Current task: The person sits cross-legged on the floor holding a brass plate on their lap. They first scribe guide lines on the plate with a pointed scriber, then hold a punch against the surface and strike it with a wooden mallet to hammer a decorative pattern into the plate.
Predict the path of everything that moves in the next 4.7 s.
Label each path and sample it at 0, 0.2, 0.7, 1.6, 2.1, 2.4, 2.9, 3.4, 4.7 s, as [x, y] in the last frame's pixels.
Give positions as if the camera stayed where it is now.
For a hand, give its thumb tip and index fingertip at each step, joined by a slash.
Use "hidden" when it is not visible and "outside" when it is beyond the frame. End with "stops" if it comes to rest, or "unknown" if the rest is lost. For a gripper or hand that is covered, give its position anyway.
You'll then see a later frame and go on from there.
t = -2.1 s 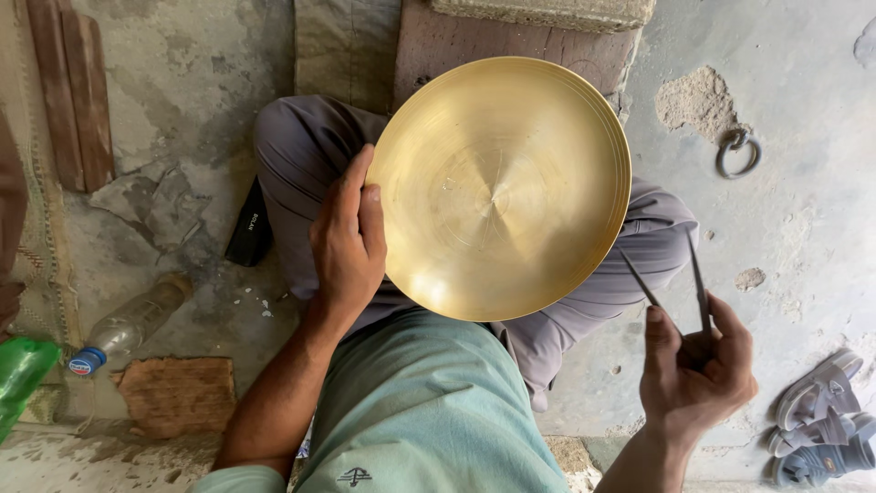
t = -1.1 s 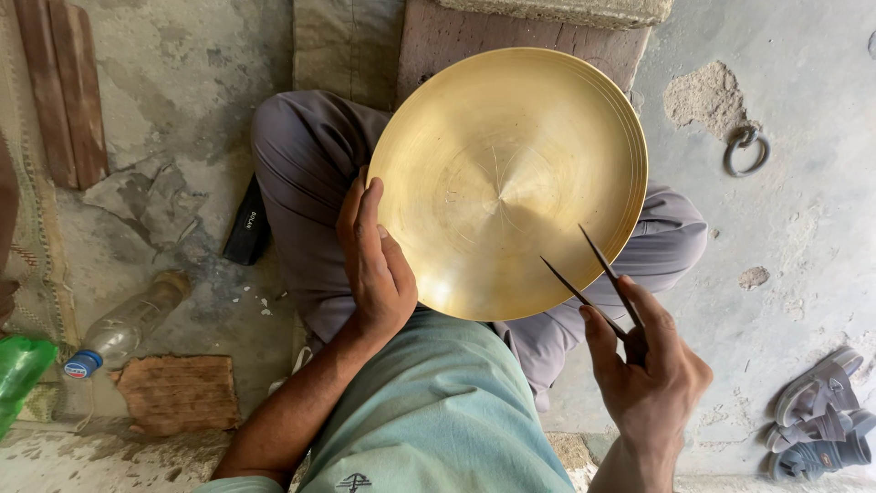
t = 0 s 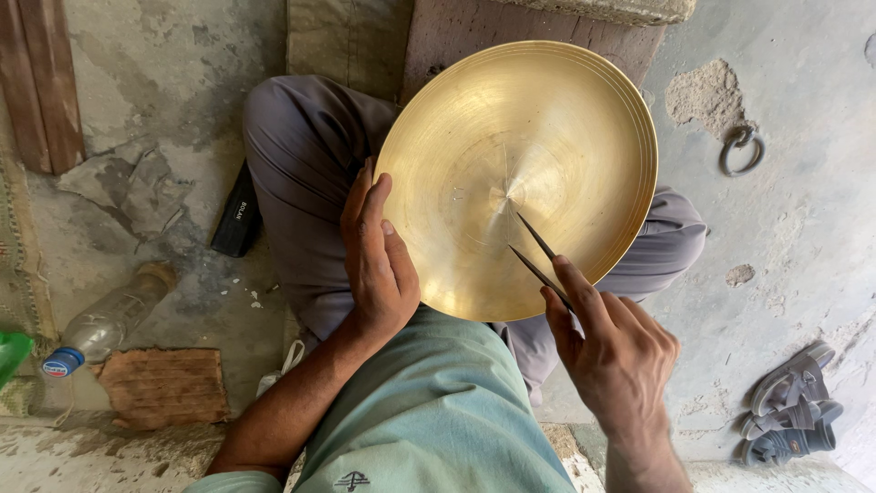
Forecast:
metal divider scriber: [557, 274] [517, 242] [481, 228] [463, 211] [480, 220] [477, 216] [499, 240] [522, 273] [584, 279]
left hand: [389, 225]/[383, 178] [389, 228]/[386, 182] [471, 208]/[449, 171] [385, 186]/[390, 141] [387, 184]/[394, 146] [385, 183]/[392, 146] [466, 230]/[470, 212] [468, 271]/[465, 261] [528, 275]/[504, 263]
right hand: [542, 292]/[560, 257] [553, 277]/[524, 249] [545, 276]/[495, 218] [535, 256]/[468, 213] [526, 254]/[465, 216] [519, 248]/[460, 213] [511, 262]/[516, 219] [557, 284]/[545, 274] [575, 231]/[590, 248]

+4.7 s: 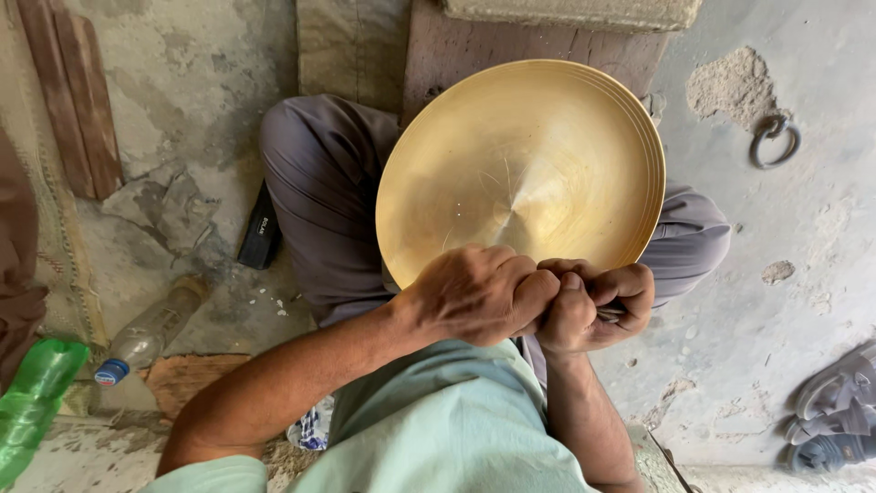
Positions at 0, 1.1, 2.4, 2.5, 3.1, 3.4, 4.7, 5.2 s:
metal divider scriber: [602, 312] [479, 234] [484, 237] [484, 238] [467, 231] [458, 228] [503, 243] [471, 226]
left hand: [544, 305]/[519, 293] [485, 295]/[465, 242] [413, 260]/[404, 234] [414, 257]/[402, 235] [441, 222]/[450, 206] [377, 199]/[388, 174] stops
right hand: [591, 264]/[607, 281] [555, 280]/[492, 244] [543, 269]/[463, 236] [542, 270]/[460, 238] [543, 270]/[458, 228] [544, 274]/[462, 227] [515, 277]/[484, 216] [535, 272]/[474, 227]

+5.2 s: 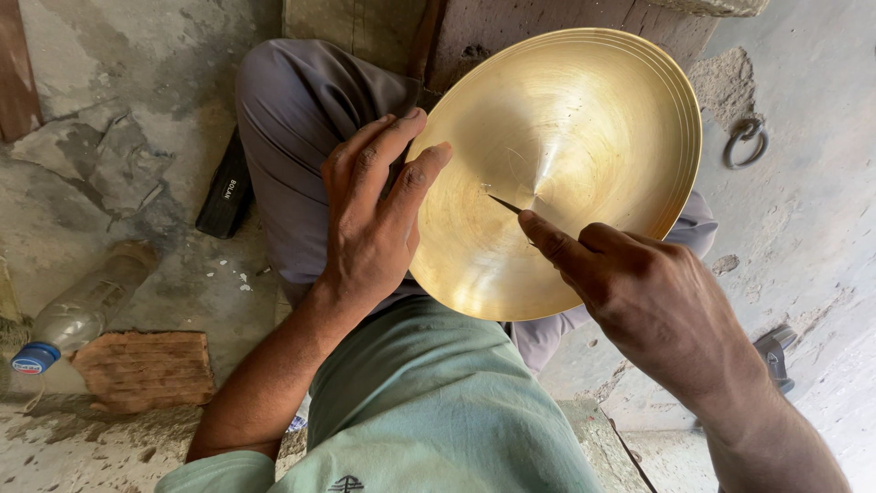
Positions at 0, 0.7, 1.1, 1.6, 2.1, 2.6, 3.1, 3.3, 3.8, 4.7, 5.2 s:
round brass plate: [553, 175] [555, 177] [559, 195] [561, 212] [558, 209] [560, 208] [555, 224] [555, 224] [555, 224] [468, 206] [457, 195]
metal divider scriber: [520, 212] [570, 253] [597, 291] [610, 303] [609, 299] [604, 296] [584, 360] [501, 414] [417, 395] [813, 218] [810, 50]
left hand: [420, 174]/[445, 147] [421, 173]/[444, 147] [425, 185]/[449, 162] [431, 199]/[456, 174] [429, 194]/[453, 169] [428, 195]/[452, 167] [503, 321]/[520, 301] [489, 383]/[486, 386] [429, 402]/[407, 362] [354, 194]/[349, 188] [344, 144]/[327, 115]
right hand: [586, 267]/[527, 214] [566, 287]/[569, 226] [571, 305]/[606, 255] [582, 320]/[621, 271] [584, 318]/[618, 270] [580, 313]/[614, 264] [558, 381]/[604, 335] [489, 427]/[503, 366] [424, 393]/[427, 384] outside outside/[857, 55]

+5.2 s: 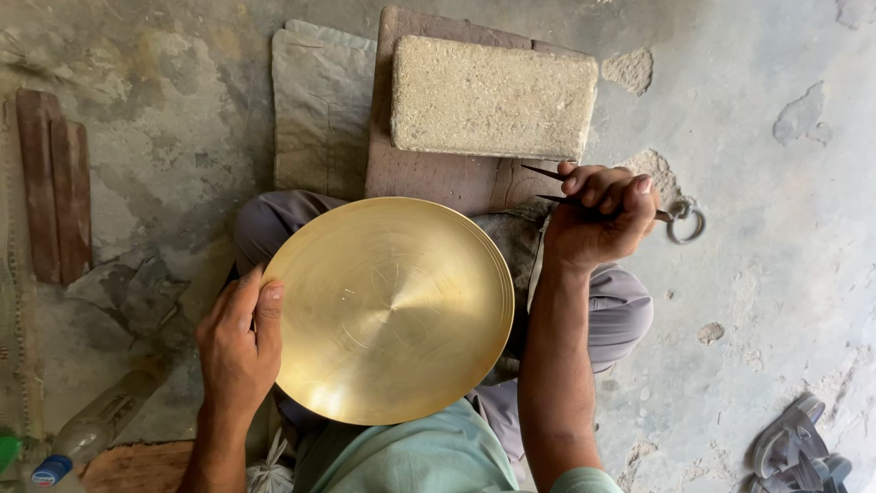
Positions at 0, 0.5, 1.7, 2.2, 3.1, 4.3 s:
metal divider scriber: [589, 196] [578, 190] [577, 186] [576, 184] [583, 172] [584, 174]
left hand: [276, 288]/[267, 266] [281, 279]/[273, 260] [283, 276]/[275, 258] [283, 276]/[275, 258] [284, 272]/[275, 255] [287, 268]/[278, 250]
right hand: [670, 172]/[621, 196] [662, 169]/[615, 191] [652, 164]/[609, 191] [623, 153]/[585, 190] [612, 121]/[590, 166] [622, 124]/[608, 152]

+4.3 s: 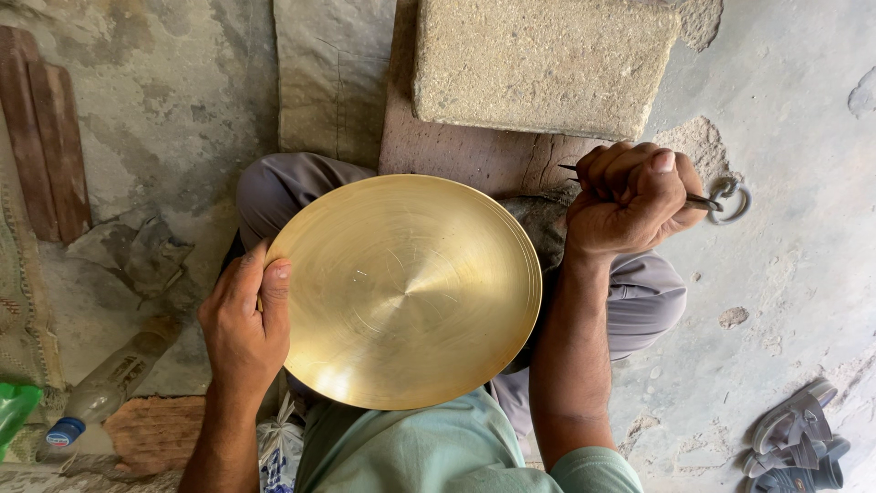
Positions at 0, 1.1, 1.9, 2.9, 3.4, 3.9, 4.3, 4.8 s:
round brass plate: [402, 292] [403, 290] [407, 330] [407, 330] [423, 307] [426, 298] stops
metal divider scriber: [641, 189] [643, 196] [418, 398] hidden hidden [238, 380] stops
small punch: hidden hidden hidden hidden [187, 393] [331, 382] [302, 351] [368, 262]
left hand: [283, 263]/[274, 239] [282, 260]/[274, 239] outside/[330, 485] [253, 383]/[258, 369] [219, 388]/[206, 382] [340, 383]/[333, 367] [325, 354]/[306, 328] [395, 268]/[381, 257]
right hand: [701, 130]/[674, 161] [706, 134]/[659, 179] outside/[274, 492] [509, 388]/[505, 362] [527, 344]/[535, 370] [613, 379]/[631, 367] [538, 385]/[556, 372] [662, 380]/[718, 367]

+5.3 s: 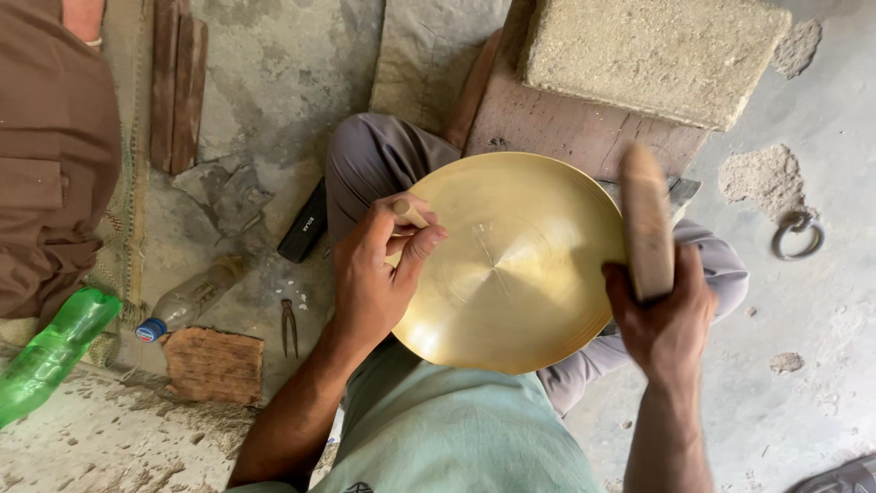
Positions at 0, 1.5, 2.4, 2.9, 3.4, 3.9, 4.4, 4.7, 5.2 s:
small punch: [415, 219] [540, 186] [513, 184] [535, 184] [526, 188] [520, 204] [507, 187] [556, 199] [575, 207]
wooden mallet stick: [649, 240] [694, 180] [710, 220] [738, 147] [675, 194] [668, 217] [627, 293] [686, 284] [785, 233]
left hand: [439, 227]/[426, 208] [547, 211]/[539, 179] [532, 204]/[515, 185] [538, 209]/[533, 179] [536, 211]/[522, 187] [533, 222]/[515, 203] [524, 205]/[508, 188] [562, 226]/[562, 189] [566, 229]/[575, 200]
right hand: [608, 266]/[651, 262] [717, 226]/[714, 194] [737, 242]/[757, 213] [703, 207]/[742, 158] [725, 190]/[736, 163] [703, 213]/[698, 184] [591, 313]/[633, 307] [633, 323]/[680, 305] [705, 268]/[772, 243]

